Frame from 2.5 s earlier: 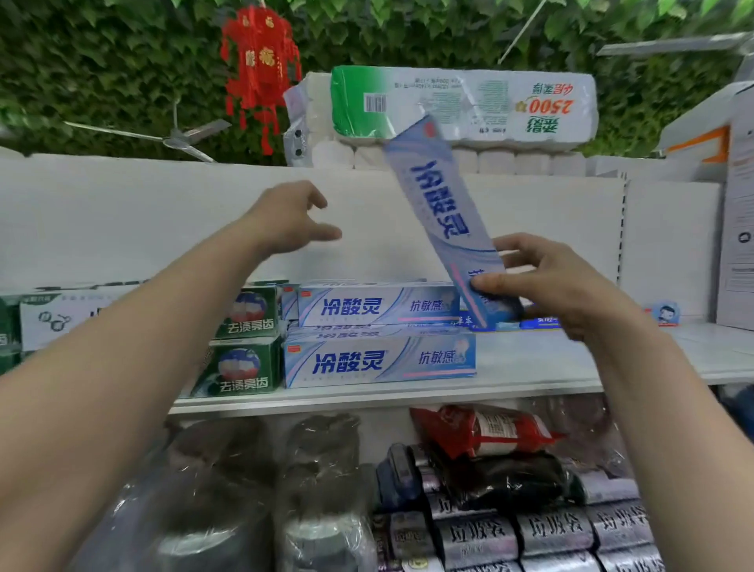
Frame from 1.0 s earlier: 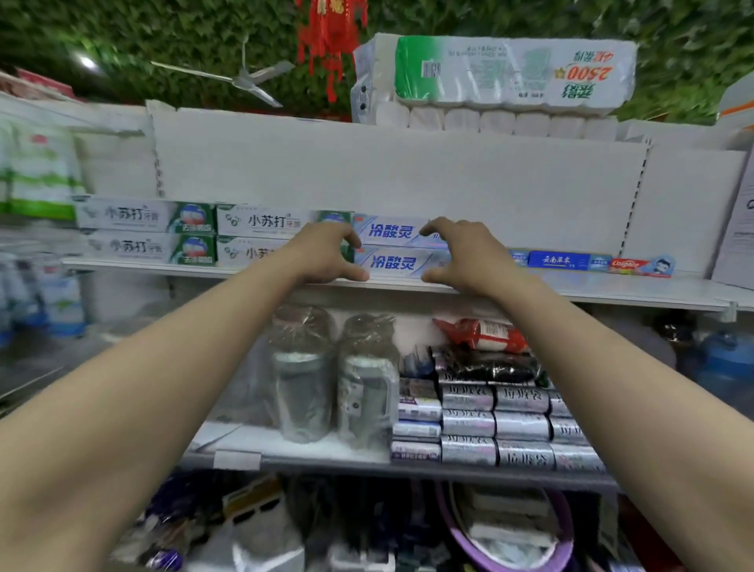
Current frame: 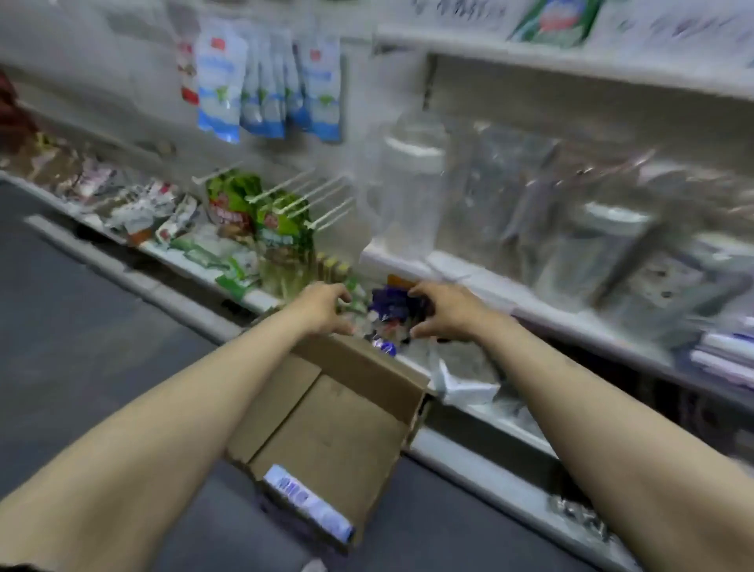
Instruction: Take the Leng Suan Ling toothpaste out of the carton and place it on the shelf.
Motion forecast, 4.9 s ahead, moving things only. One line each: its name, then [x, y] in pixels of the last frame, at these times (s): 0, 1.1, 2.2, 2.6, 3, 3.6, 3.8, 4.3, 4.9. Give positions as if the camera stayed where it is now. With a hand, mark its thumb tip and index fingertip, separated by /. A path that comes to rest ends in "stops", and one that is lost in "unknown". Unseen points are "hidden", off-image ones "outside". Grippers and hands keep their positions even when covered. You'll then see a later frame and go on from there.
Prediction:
light blue Leng Suan Ling toothpaste box: [309, 502] [309, 502] [308, 502] [319, 496] [321, 488] [330, 412] [375, 396] [730, 413] outside
left hand: [357, 331]/[349, 300] [233, 396]/[219, 383] [235, 392]/[221, 380] [236, 392]/[222, 380] [236, 393]/[221, 381] [276, 388]/[260, 368] [358, 385]/[346, 343] [710, 396]/[699, 297] outside
right hand: [411, 335]/[411, 296] [300, 478]/[319, 486] [296, 494]/[329, 497] [330, 469]/[342, 488] [308, 502]/[328, 497] [331, 428]/[338, 426] [378, 421]/[381, 411] outside outside

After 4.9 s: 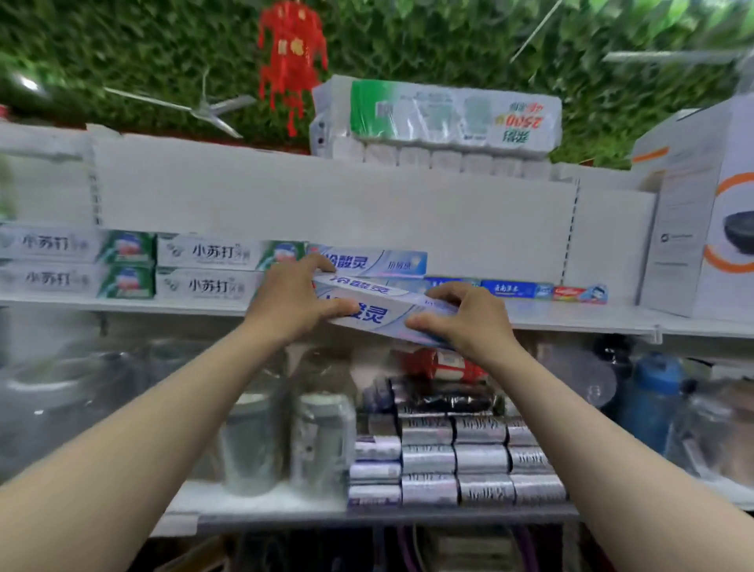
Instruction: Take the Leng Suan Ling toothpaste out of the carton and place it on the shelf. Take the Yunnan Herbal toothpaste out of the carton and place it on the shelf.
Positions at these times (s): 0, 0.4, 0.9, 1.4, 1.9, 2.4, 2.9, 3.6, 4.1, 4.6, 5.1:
light blue Leng Suan Ling toothpaste box: [384, 309] [368, 258] [370, 264] [380, 266] stops
left hand: [360, 308]/[335, 272] [352, 256]/[327, 234] [350, 260]/[330, 240] [514, 326]/[490, 284] [663, 480]/[615, 431] outside outside outside outside outside outside
right hand: [410, 321]/[425, 300] [388, 265]/[400, 246] [390, 271]/[399, 250] [544, 326]/[538, 287] [684, 466]/[655, 427] outside outside outside outside outside outside

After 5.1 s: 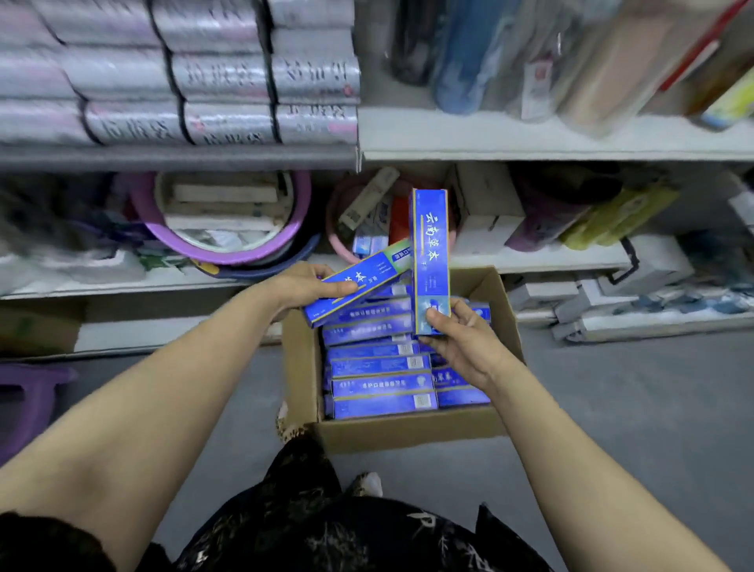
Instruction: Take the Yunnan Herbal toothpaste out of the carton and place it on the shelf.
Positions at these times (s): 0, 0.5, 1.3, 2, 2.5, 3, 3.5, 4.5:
dark blue Yunnan Herbal toothpaste box: [431, 262] outside hidden hidden hidden outside outside outside
dark blue Yunnan Herbal toothpaste box with green end: [359, 282] outside outside outside outside hidden hidden hidden
left hand: [362, 292]/[342, 293] outside outside outside outside unknown
right hand: [430, 313]/[426, 303] outside unknown

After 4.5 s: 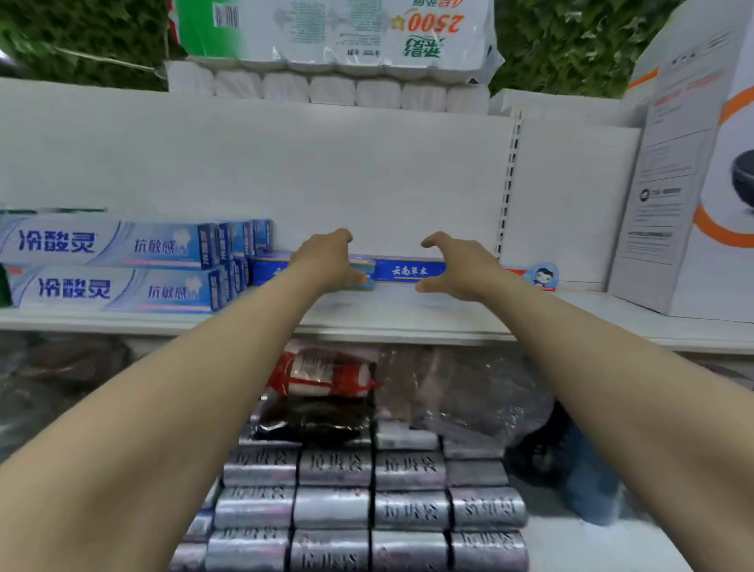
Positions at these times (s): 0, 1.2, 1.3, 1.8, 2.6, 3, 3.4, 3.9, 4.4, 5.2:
left hand: [363, 277]/[346, 239] outside outside outside outside outside outside outside outside outside
right hand: [418, 287]/[426, 244] outside outside outside outside outside outside outside outside outside

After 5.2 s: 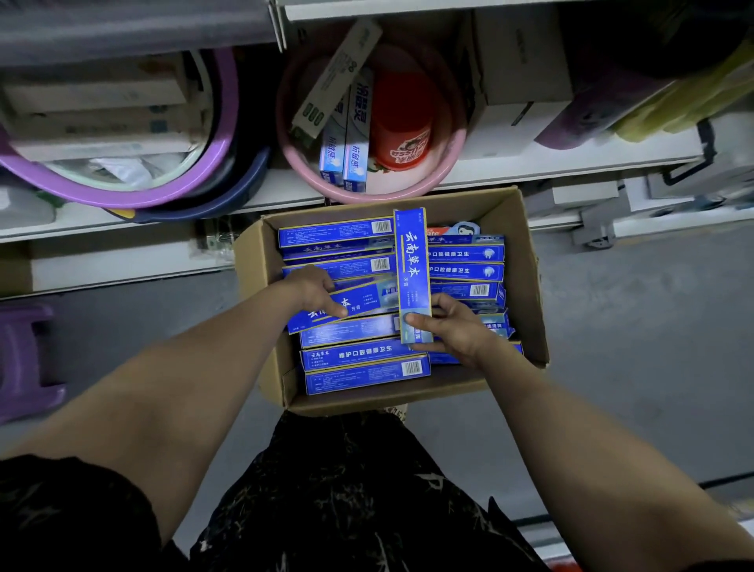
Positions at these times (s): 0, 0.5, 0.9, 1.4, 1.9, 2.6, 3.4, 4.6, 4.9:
dark blue Yunnan Herbal toothpaste box: [413, 276] [433, 214] hidden hidden hidden hidden hidden hidden hidden
dark blue Yunnan Herbal toothpaste box: [346, 303] [309, 297] hidden hidden hidden hidden hidden hidden hidden
left hand: [349, 311]/[333, 292] [311, 300]/[295, 290] outside unknown
right hand: [407, 318]/[413, 309] [407, 295]/[408, 256] unknown

